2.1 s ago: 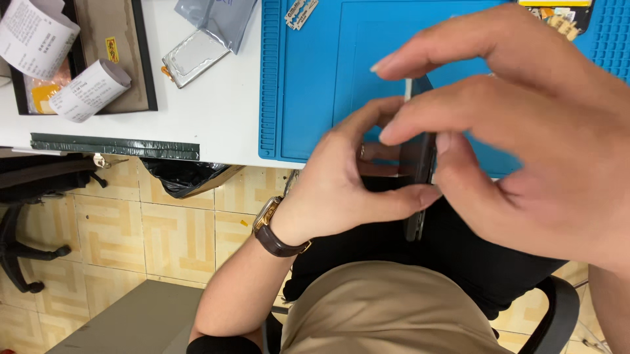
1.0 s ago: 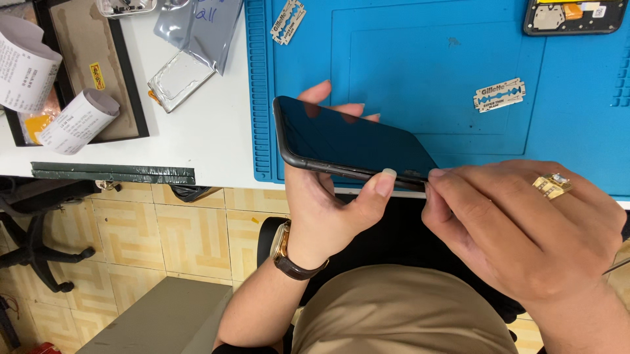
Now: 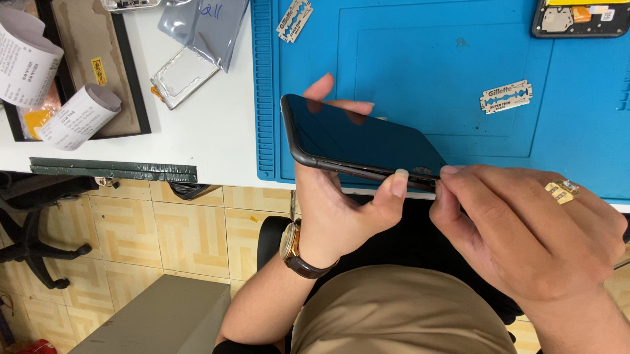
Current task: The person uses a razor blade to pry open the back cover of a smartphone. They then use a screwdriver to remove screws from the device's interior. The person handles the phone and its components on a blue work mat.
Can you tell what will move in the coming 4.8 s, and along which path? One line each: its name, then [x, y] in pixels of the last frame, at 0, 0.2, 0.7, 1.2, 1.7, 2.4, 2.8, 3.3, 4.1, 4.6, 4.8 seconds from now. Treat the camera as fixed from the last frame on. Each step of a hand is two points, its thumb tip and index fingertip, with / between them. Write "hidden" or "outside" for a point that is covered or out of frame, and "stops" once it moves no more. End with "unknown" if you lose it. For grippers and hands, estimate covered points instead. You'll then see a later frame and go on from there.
black smartphone: [361, 142] [361, 141] [363, 140] [363, 138] [364, 137] [363, 136] [363, 133] [348, 142] [314, 170] [325, 166] [330, 166]
left hand: [402, 178]/[333, 88] [402, 181]/[333, 86] [405, 177]/[333, 85] [407, 179]/[331, 83] [408, 179]/[329, 82] [381, 166]/[333, 96] [369, 154]/[332, 98] [294, 173]/[304, 81] [213, 190]/[335, 129] [238, 156]/[366, 130] [244, 154]/[373, 130]
right hand: [446, 178]/[450, 182] [440, 183]/[450, 182] [445, 179]/[451, 178] [444, 179]/[449, 176] [450, 171]/[452, 175] [439, 167]/[448, 174] [449, 161]/[450, 170] [411, 196]/[414, 172] [345, 245]/[393, 173] [368, 243]/[391, 185] [376, 237]/[395, 187]

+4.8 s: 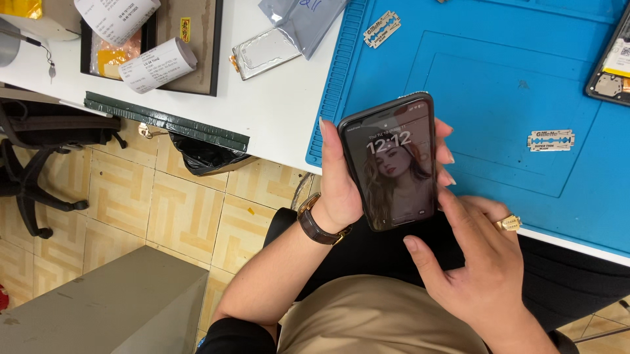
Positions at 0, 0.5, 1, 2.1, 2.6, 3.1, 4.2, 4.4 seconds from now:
black smartphone: [391, 161] [390, 160] [385, 153] [421, 235] [381, 246] [279, 194] [420, 239] [418, 246]
silver Gillette razor blade: [550, 141] [550, 141] [550, 141] [490, 202] [602, 287] [471, 214] [458, 211] [449, 216]
left hand: [321, 130]/[446, 136] [318, 124]/[445, 138] [312, 114]/[431, 123] [394, 200]/[463, 229] [344, 213]/[420, 237] [220, 185]/[303, 184] [396, 208]/[449, 242] [395, 215]/[436, 230]
right hand: [411, 239]/[442, 195] [458, 231]/[446, 202] [534, 176]/[538, 142] [491, 201]/[495, 191] outside/[595, 276] [489, 211]/[486, 226] [463, 210]/[465, 208] [459, 218]/[461, 214]

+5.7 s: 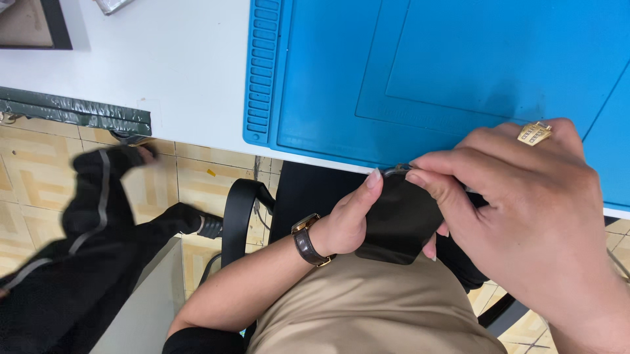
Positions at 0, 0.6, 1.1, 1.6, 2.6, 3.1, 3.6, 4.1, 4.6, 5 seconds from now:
black smartphone: [399, 216] [398, 217] [408, 214] [406, 163] [396, 133] [396, 129] [395, 122] [392, 116] [388, 115] [386, 115]
silver Gillette razor blade: [406, 169] [402, 171] [551, 57] [550, 67] stops
left hand: [377, 179]/[415, 164] [374, 177]/[413, 164] [326, 247]/[442, 163] [343, 293]/[456, 101] [307, 223]/[429, 65] [306, 209]/[436, 67] [296, 189]/[449, 35] [284, 173]/[448, 33] [274, 164]/[444, 40] [274, 158]/[445, 40]
right hand: [411, 175]/[421, 176] [414, 173]/[418, 181] [625, 131]/outside [404, 207]/[456, 114] [400, 185]/[465, 128] [396, 181]/[465, 123] [392, 185]/[466, 123] [391, 190]/[467, 122] [391, 196]/[466, 122] [390, 201]/[463, 124]

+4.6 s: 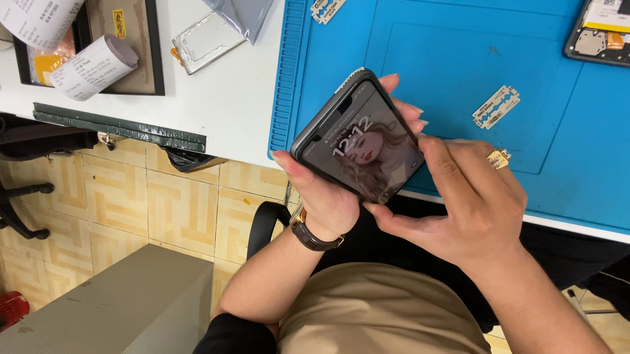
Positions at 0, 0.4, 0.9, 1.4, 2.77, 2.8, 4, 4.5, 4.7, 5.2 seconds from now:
black smartphone: [359, 138] [358, 137] [357, 137] [355, 138] [354, 140] [354, 140] hidden hidden hidden [333, 159]
right hand: [370, 202]/[425, 145] [368, 205]/[423, 147] [368, 204]/[423, 148] [369, 205]/[422, 147] [368, 204]/[418, 148] [367, 203]/[417, 148] [437, 186]/[430, 134] [422, 185]/[421, 131] [430, 175]/[431, 139] [455, 170]/[445, 165]

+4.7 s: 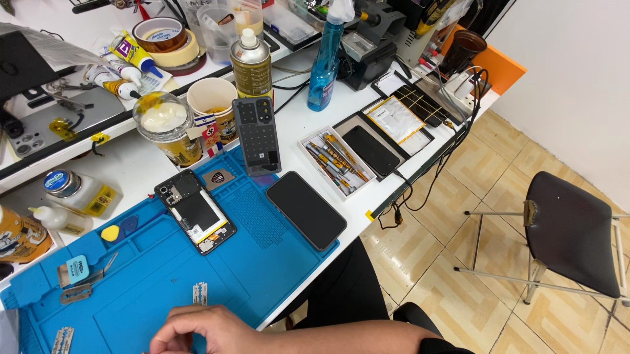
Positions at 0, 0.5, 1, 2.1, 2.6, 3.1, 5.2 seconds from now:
right hand: outside/[153, 353] outside outside outside outside [204, 302]/[200, 294] unknown

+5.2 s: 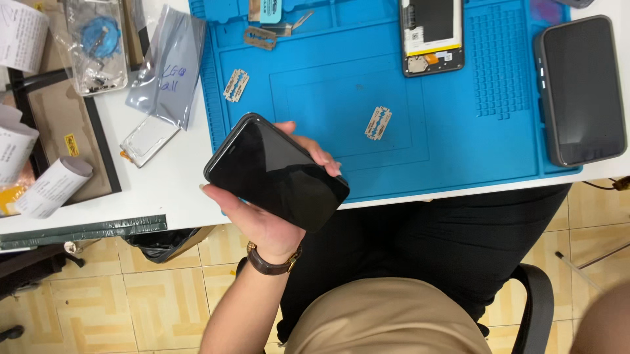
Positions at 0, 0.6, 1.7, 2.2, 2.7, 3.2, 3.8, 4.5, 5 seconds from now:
black smartphone: [277, 171] [273, 184] [282, 190] [312, 176] [381, 163] [325, 167] [344, 165] [356, 162] [362, 161]
silver Gillette razor blade: [378, 123] [376, 135] [259, 46] [259, 46] [259, 46] [259, 46] [259, 46] hidden hidden
left hand: [205, 195]/[294, 132] [206, 215]/[285, 150] [229, 225]/[317, 156] [251, 212]/[305, 146] [369, 210]/[367, 110] [316, 201]/[314, 134] [270, 129]/[270, 90] [290, 87]/[292, 63] [328, 92]/[327, 69]

